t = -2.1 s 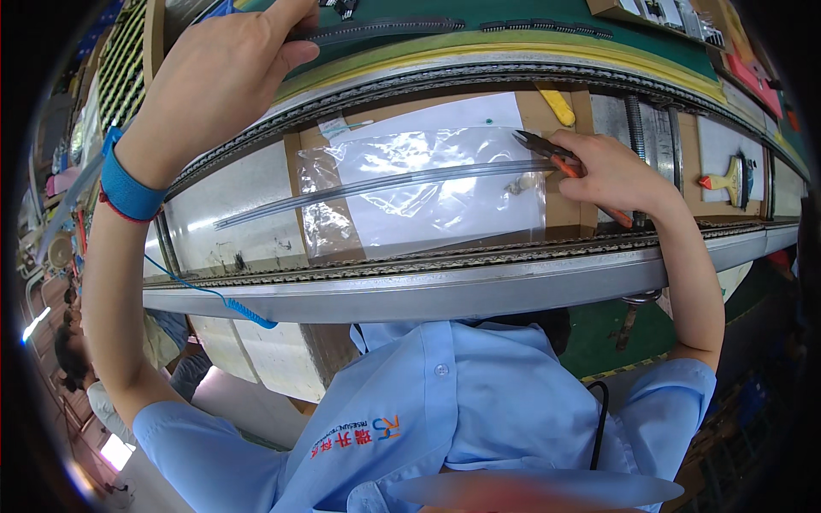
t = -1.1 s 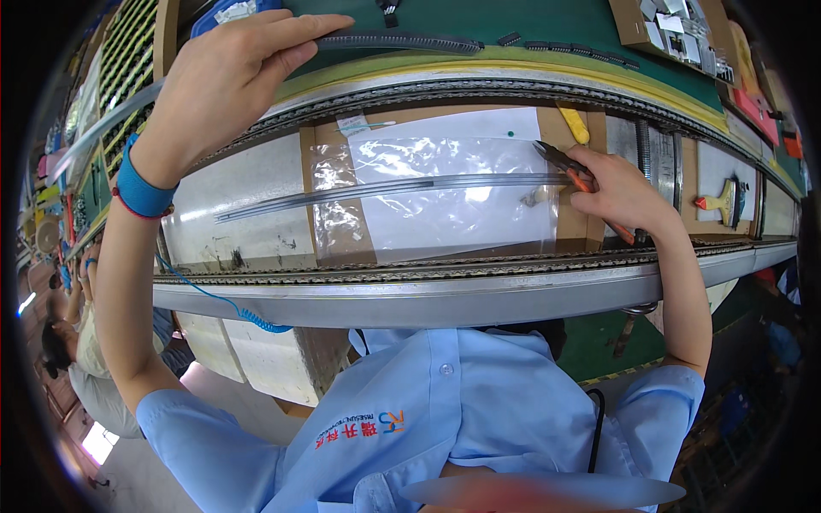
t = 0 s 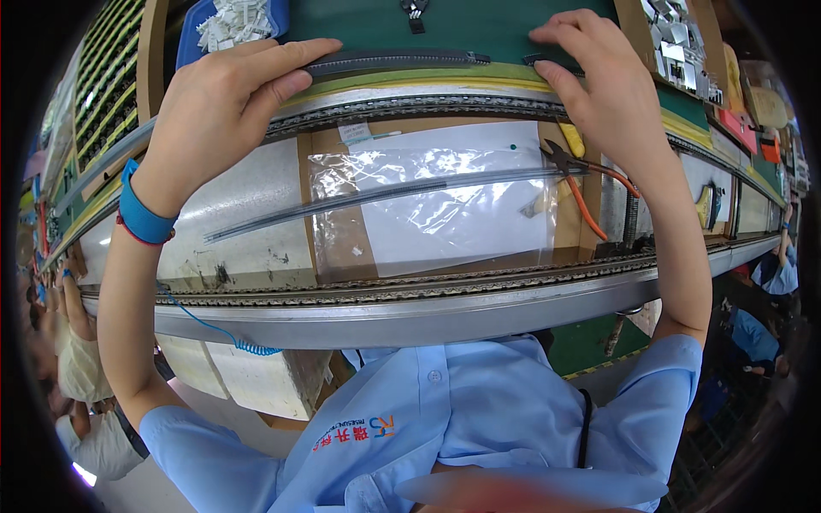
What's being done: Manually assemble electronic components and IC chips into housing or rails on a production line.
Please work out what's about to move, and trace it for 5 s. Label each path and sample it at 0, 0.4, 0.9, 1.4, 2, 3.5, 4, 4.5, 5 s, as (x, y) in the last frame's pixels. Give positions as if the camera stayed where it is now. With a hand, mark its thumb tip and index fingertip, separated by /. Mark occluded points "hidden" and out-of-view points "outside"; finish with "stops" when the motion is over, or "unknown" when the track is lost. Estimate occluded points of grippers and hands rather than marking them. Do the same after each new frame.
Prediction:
clear plastic IC tube: (218, 92) (241, 74) (225, 45) (214, 53) (188, 84) (235, 68) (214, 81) (213, 67) (194, 98)
row of black IC chips: (552, 59) (549, 62) (539, 60) (529, 57) (547, 64) (522, 58) stops
left hand: (294, 78)/(331, 41) (327, 59)/(369, 32) (297, 54)/(291, 1) (298, 53)/(315, 31) (129, 135)/(132, 96) (82, 168)/(86, 139) (65, 190)/(66, 162) (69, 179)/(73, 150) (62, 211)/(61, 183)
right hand: (547, 66)/(551, 44) (542, 68)/(539, 47) (521, 72)/(522, 46) (519, 68)/(515, 44) (529, 67)/(529, 51) (553, 136)/(552, 111) (547, 134)/(545, 106) (535, 130)/(532, 102) (523, 118)/(518, 90)

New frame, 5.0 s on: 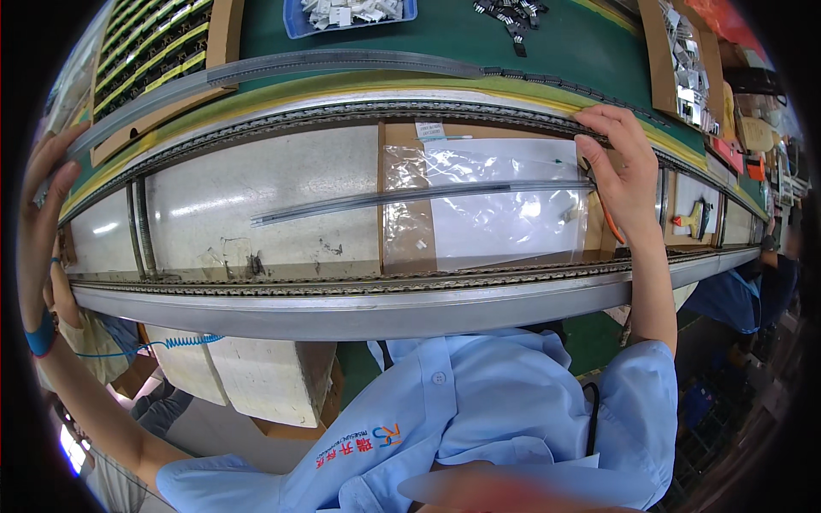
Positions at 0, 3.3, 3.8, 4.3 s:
clear plastic IC tube: (250, 68) hidden (146, 125) hidden
row of black IC chips: (571, 86) (571, 86) (369, 66) (344, 68)
right hand: (582, 139)/(583, 118) (469, 87)/(452, 66) (342, 81)/(341, 69) (313, 88)/(310, 67)

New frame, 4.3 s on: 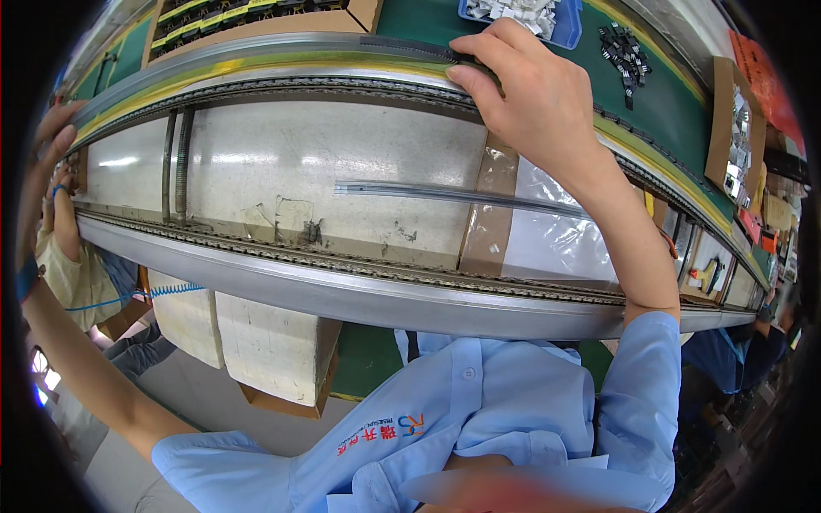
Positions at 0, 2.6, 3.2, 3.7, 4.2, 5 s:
clear plastic IC tube: hidden (221, 56) (147, 96) (104, 131) hidden hidden
row of black IC chips: (475, 60) (425, 52) (414, 48) (432, 56) (432, 56) (480, 62)
right hand: (458, 71)/(461, 50) (439, 59)/(457, 51) (425, 54)/(443, 48) (456, 51)/(481, 46) (636, 152)/(641, 134) (527, 81)/(523, 74)

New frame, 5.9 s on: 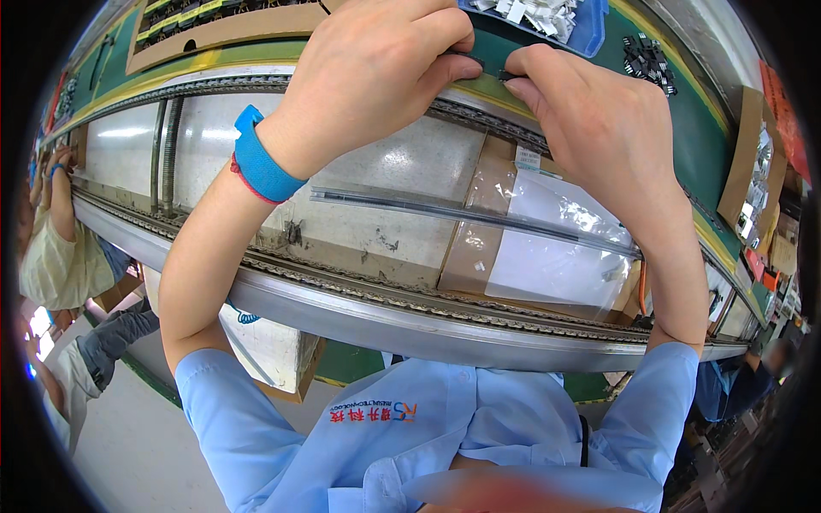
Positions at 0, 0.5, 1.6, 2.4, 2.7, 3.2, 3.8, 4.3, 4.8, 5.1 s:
clear plastic IC tube: (498, 219) (498, 219) (498, 219) (518, 204) (498, 182) (556, 201) (691, 219) (695, 215) (696, 221) (685, 211)
row of black IC chips: (495, 71) (490, 69) (646, 155) stops
left hand: (464, 69)/(452, 52) (456, 78)/(446, 42) (391, 83)/(393, 37) (521, 227)/(535, 210) (518, 212)/(523, 193) (459, 220)/(454, 191) (417, 179)/(422, 108) (471, 224)/(468, 87) (463, 228)/(456, 81) (472, 233)/(465, 87)
right hand: (531, 89)/(544, 86) (519, 81)/(521, 63) (676, 202)/(684, 177) (633, 255)/(641, 237) (640, 262)/(655, 236) (643, 291)/(651, 239) (769, 299)/(766, 287) (767, 292)/(765, 286) (769, 316)/(763, 312) (768, 318)/(763, 312)

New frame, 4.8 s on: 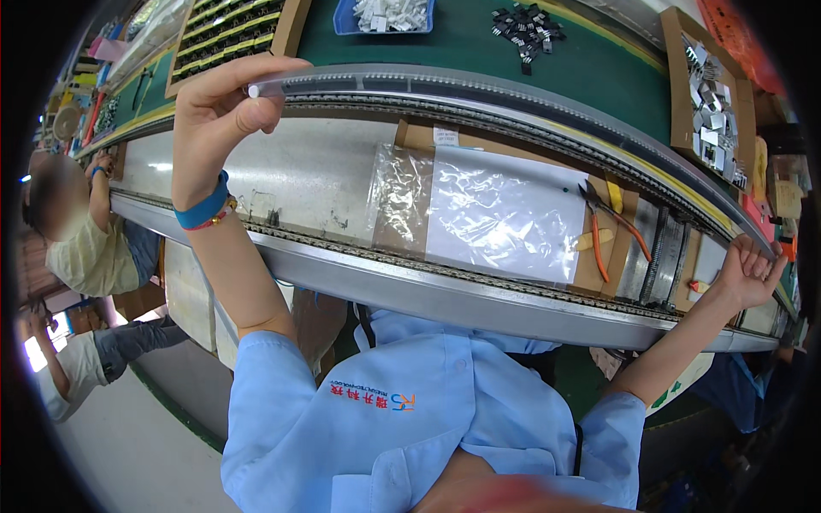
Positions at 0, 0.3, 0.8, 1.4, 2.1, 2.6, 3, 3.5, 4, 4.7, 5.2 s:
clear plastic IC tube: (571, 110) (559, 109) (547, 153) (450, 178) (439, 170) (428, 174) (414, 173) (390, 199) (353, 203) (360, 186) (375, 185)
orange-handled cutting pliers: (603, 215) (603, 215) (603, 215) (595, 220) (638, 222) (617, 209) (602, 216) (577, 223) (590, 221) (607, 219) (605, 231)
small green end plug: hidden hidden hidden (620, 196) (598, 173) (594, 170) (577, 179) (550, 198) hidden hidden hidden
left hand: (273, 111)/(296, 68) (278, 114)/(299, 69) (393, 90)/(420, 39) (469, 192)/(523, 164) (460, 183)/(508, 151) (445, 182)/(508, 151) (459, 183)/(502, 157) (468, 206)/(485, 184) (487, 207)/(494, 196) (463, 192)/(482, 168) (456, 199)/(476, 179)
right hand: (782, 257)/(773, 252) (783, 262)/(774, 255) (731, 224)/(711, 210) (595, 266)/(615, 206) (620, 249)/(648, 208) (611, 240)/(636, 193) (594, 247)/(608, 205) (579, 247)/(588, 214) (588, 243)/(592, 226) (595, 245)/(625, 219) (573, 204)/(573, 194)

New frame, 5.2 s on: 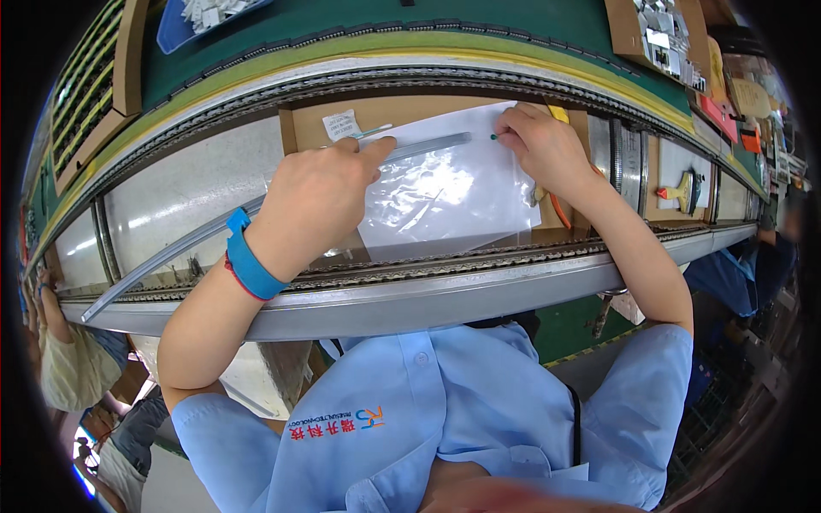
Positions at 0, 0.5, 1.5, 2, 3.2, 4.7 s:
clear plastic IC tube: (269, 199) (277, 193) (347, 168) (323, 19) outside outside
left hand: (366, 178)/(383, 147) (373, 178)/(389, 147) (394, 169)/(434, 126) (463, 16)/outside outside outside
right hand: (507, 138)/(504, 127) (501, 142)/(500, 134) (548, 130)/(557, 125) (537, 124)/(538, 125) (535, 127)/(532, 129) (534, 122)/(541, 124)

